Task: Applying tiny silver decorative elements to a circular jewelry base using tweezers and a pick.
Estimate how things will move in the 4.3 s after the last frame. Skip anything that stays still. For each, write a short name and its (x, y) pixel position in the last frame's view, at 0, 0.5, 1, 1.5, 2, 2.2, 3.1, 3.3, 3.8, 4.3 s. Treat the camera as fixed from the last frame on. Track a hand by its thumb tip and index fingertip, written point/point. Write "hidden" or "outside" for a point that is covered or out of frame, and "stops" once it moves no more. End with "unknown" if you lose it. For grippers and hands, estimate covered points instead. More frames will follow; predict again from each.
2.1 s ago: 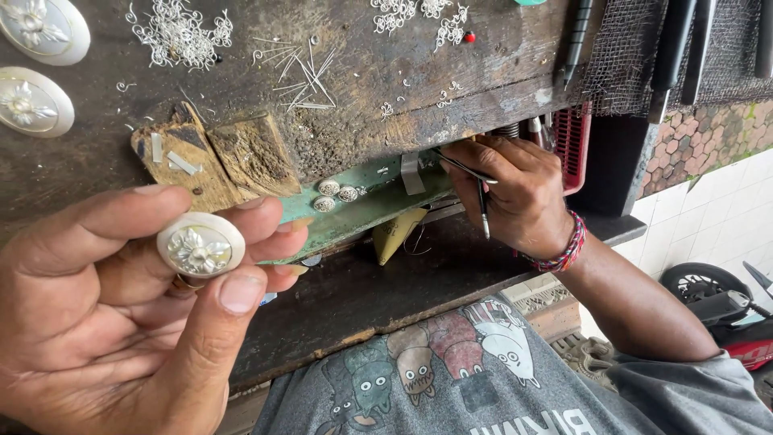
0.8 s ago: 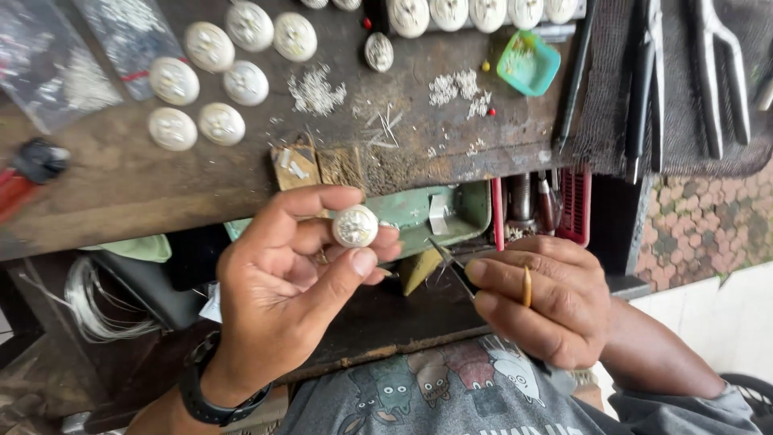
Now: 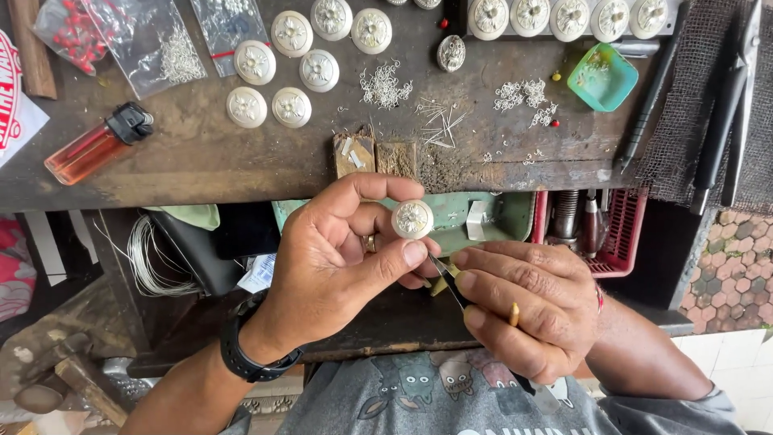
round silver jewelry base: (412, 220) (414, 224) (417, 226) (426, 230) stops
long metal tweezers: (465, 304) (560, 280) (548, 278) (566, 259) (558, 270) stops
thin wood-tipped brush pick: (515, 317) (567, 267) (555, 268) (574, 256) (566, 264) stops
left hand: (421, 247)/(419, 196) (427, 251)/(413, 199) (432, 255)/(415, 202) (431, 259)/(434, 201) stops
right hand: (482, 317)/(479, 316) (517, 277)/(525, 272) (508, 275)/(516, 275) (531, 261)/(551, 249) (520, 269)/(534, 264) (516, 267)/(528, 266) (514, 271)/(519, 277) (514, 269)/(519, 275) stops

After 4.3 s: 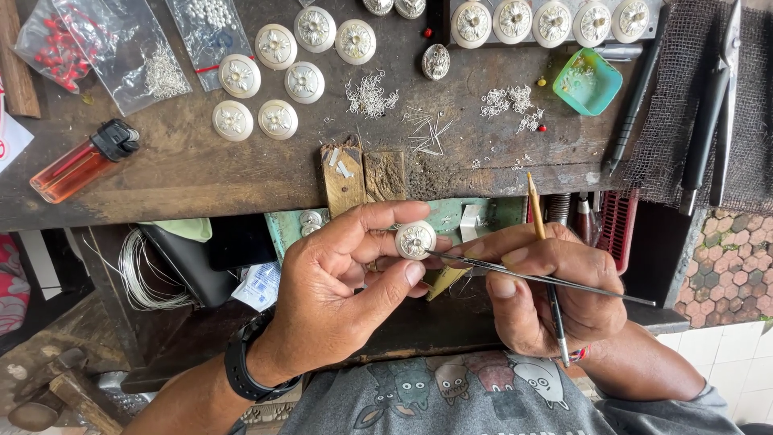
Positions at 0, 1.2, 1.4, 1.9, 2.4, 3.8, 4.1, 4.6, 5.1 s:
round silver jewelry base: (415, 240) (411, 236) (411, 236) (410, 236) (411, 236) (403, 235) (406, 250) (407, 266) (412, 276)
long metal tweezers: (541, 278) (522, 301) (522, 300) (519, 300) (524, 302) (566, 293) (624, 307) (671, 315) (685, 311)
thin wood-tipped brush pick: (548, 269) (530, 281) (530, 280) (528, 280) (533, 282) (589, 280) (640, 301) (689, 322) (703, 319)
left hand: (420, 269)/(424, 210) (414, 263)/(421, 207) (414, 263)/(421, 207) (413, 263)/(420, 208) (415, 264)/(422, 207) (407, 261)/(416, 204) (419, 280)/(419, 220) (419, 289)/(413, 247) (414, 298)/(427, 247)
right hand: (498, 275)/(499, 282) (483, 295)/(490, 288) (486, 292)/(490, 285) (484, 291)/(496, 281) (488, 294)/(495, 286) (540, 277)/(545, 292) (589, 297)/(617, 297) (640, 289)/(683, 313) (656, 295)/(681, 296)

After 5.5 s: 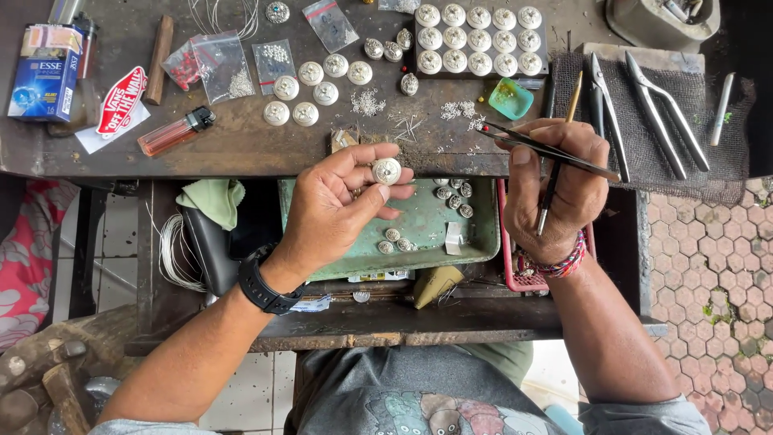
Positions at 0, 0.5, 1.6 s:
long metal tweezers: (550, 151) (620, 125) (496, 216)
thin wood-tipped brush pick: (559, 152) (627, 129) (498, 200)
left hand: (387, 188)/(396, 152) (395, 188)/(389, 156) (404, 183)/(399, 146)
right hand: (530, 147)/(544, 139) (597, 112)/(616, 110) (461, 209)/(469, 199)

